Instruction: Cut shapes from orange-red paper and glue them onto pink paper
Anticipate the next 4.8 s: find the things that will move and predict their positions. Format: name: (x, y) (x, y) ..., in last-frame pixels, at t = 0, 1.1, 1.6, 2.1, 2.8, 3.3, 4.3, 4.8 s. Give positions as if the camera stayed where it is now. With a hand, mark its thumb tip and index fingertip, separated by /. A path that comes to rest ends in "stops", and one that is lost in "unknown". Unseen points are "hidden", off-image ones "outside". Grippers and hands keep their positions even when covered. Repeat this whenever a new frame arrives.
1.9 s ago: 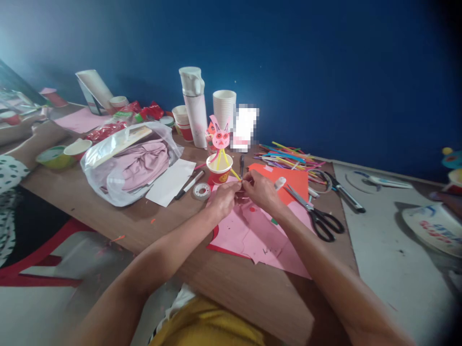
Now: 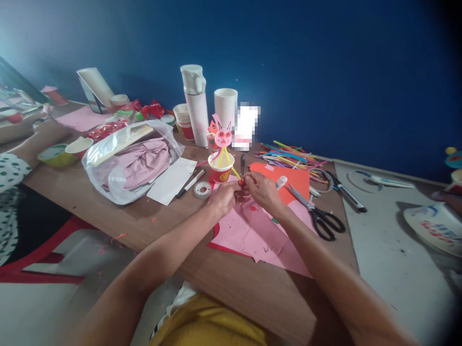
white glue stick: (281, 182) (281, 182) (281, 182) (281, 182) (281, 182) (280, 183) (268, 195) (262, 199)
small orange-red paper circle: (253, 208) (253, 208) (254, 210) (253, 209) (260, 207) (254, 204) (246, 194) (244, 195)
left hand: (243, 189)/(244, 186) (240, 190)/(238, 186) (229, 205)/(232, 199) (244, 208)/(249, 206) (258, 206)/(258, 209) (252, 204)/(253, 207) (245, 195)/(247, 196) (245, 197)/(250, 196)
right hand: (249, 177)/(243, 181) (261, 204)/(256, 206) (258, 208)/(256, 209) (259, 210)/(259, 213) (267, 204)/(266, 207) (276, 188)/(280, 182) (272, 201)/(267, 193) (266, 206)/(261, 195)

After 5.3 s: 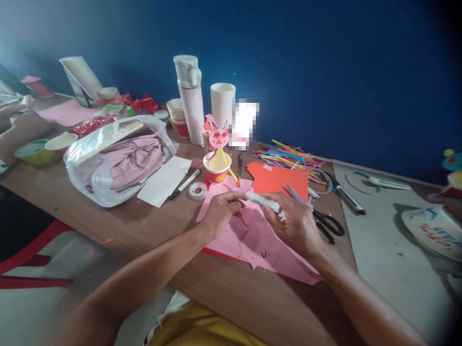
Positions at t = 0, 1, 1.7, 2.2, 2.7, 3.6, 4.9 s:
white glue stick: (263, 201) (265, 200) (265, 201) (270, 196) (268, 195) (262, 199) (292, 179)
right hand: (265, 207)/(262, 197) (266, 205)/(264, 197) (266, 205)/(263, 197) (270, 201)/(268, 192) (271, 195)/(267, 193) (264, 205)/(261, 194) (295, 183)/(286, 182)

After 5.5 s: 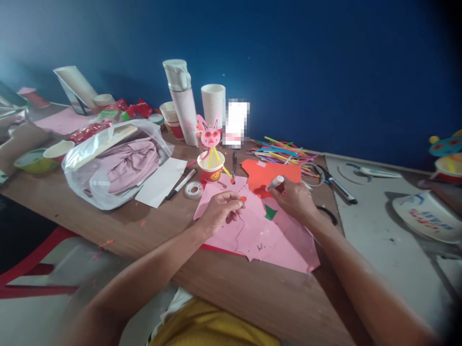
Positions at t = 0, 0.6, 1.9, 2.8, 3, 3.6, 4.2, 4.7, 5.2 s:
small orange-red paper circle: (232, 181) (232, 181) (232, 179) (231, 179) (231, 179) (233, 162) stops
small orange-red paper circle: (243, 199) (240, 196) (218, 179) (219, 178) (219, 179) (223, 186) (220, 198) hidden hidden
left hand: (242, 204)/(241, 205) (240, 201)/(239, 203) (219, 183)/(217, 184) (221, 184)/(218, 185) (221, 184)/(218, 185) (224, 187)/(221, 187) (218, 203)/(217, 203) (179, 164)/(185, 163) (194, 177)/(196, 181)
right hand: (270, 187)/(275, 187) (279, 180)/(283, 171) (233, 180)/(231, 185) (234, 180)/(230, 185) (235, 180)/(229, 184) (240, 179)/(237, 174) (228, 198)/(223, 199) (222, 197)/(219, 200) (216, 203)/(215, 206)

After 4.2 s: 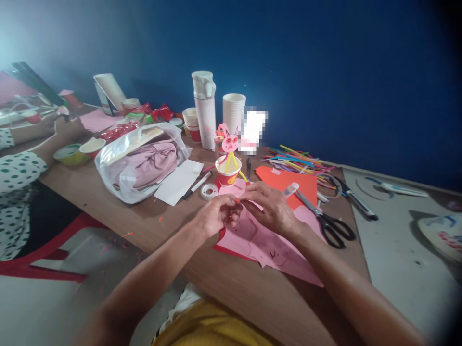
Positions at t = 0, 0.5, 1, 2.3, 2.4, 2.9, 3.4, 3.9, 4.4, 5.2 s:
left hand: (236, 205)/(235, 205) (200, 165)/(205, 165) (213, 179)/(214, 182) (221, 186)/(219, 185) (221, 186)/(219, 186) (219, 190)/(220, 187) (218, 189)/(221, 186) (221, 185)/(221, 184) (219, 186)/(219, 185) (219, 189)/(219, 187)
right hand: (247, 202)/(241, 202) (240, 200)/(237, 203) (233, 205)/(232, 208) (220, 188)/(220, 193) (220, 189)/(220, 194) (220, 189)/(217, 194) (222, 189)/(219, 192) (229, 194)/(229, 197) (231, 198)/(231, 201) (226, 194)/(225, 194)

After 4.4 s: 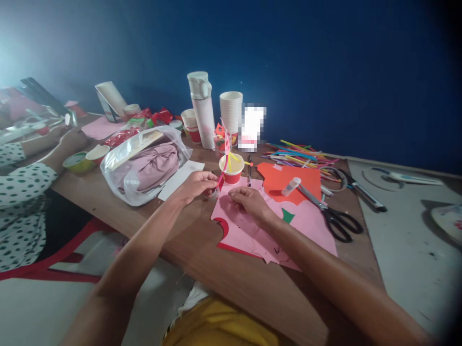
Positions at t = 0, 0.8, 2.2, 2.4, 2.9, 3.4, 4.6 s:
left hand: (219, 184)/(220, 183) (220, 188)/(220, 186) (223, 194)/(223, 196) (246, 207)/(249, 208) (252, 211)/(255, 212) (248, 211)/(251, 214) (247, 201)/(247, 208)
right hand: (231, 196)/(232, 199) (227, 192)/(225, 192) (279, 235)/(270, 234) (276, 239)/(268, 239) (275, 238)/(269, 239) (255, 172)/(250, 170) (257, 176)/(252, 175)

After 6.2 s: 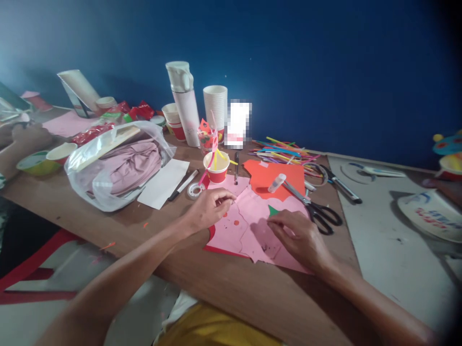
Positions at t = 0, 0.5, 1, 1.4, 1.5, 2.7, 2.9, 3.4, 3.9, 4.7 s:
white glue stick: (277, 183) (279, 182) (266, 178) (247, 190) (247, 192) (263, 208) (264, 210) (265, 210) (267, 212) (261, 197)
orange-red paper sheet: (275, 180) (275, 180) (280, 178) (270, 189) (270, 192) (270, 197) stops
black-handled scissors: (313, 208) (313, 208) (321, 206) (315, 206) (315, 208) (308, 206) (305, 205) (300, 205) stops
small green paper piece: (274, 211) (274, 211) (276, 213) (274, 214) (275, 218) (297, 233) (300, 235) stops
left hand: (230, 203)/(237, 201) (275, 190)/(274, 176) (269, 181)/(268, 177) (249, 190)/(247, 187) (250, 191)/(248, 188) (264, 209)/(267, 203) (266, 212)/(268, 204) (270, 217)/(270, 206) (269, 220)/(269, 214) (261, 203)/(262, 190)
right hand: (270, 224)/(266, 224) (299, 207)/(296, 200) (276, 218)/(276, 199) (278, 226)/(274, 216) (277, 227)/(275, 217) (291, 224)/(295, 228) (300, 214)/(299, 214) (301, 210)/(298, 202) (301, 210)/(298, 202) (305, 207)/(302, 203)

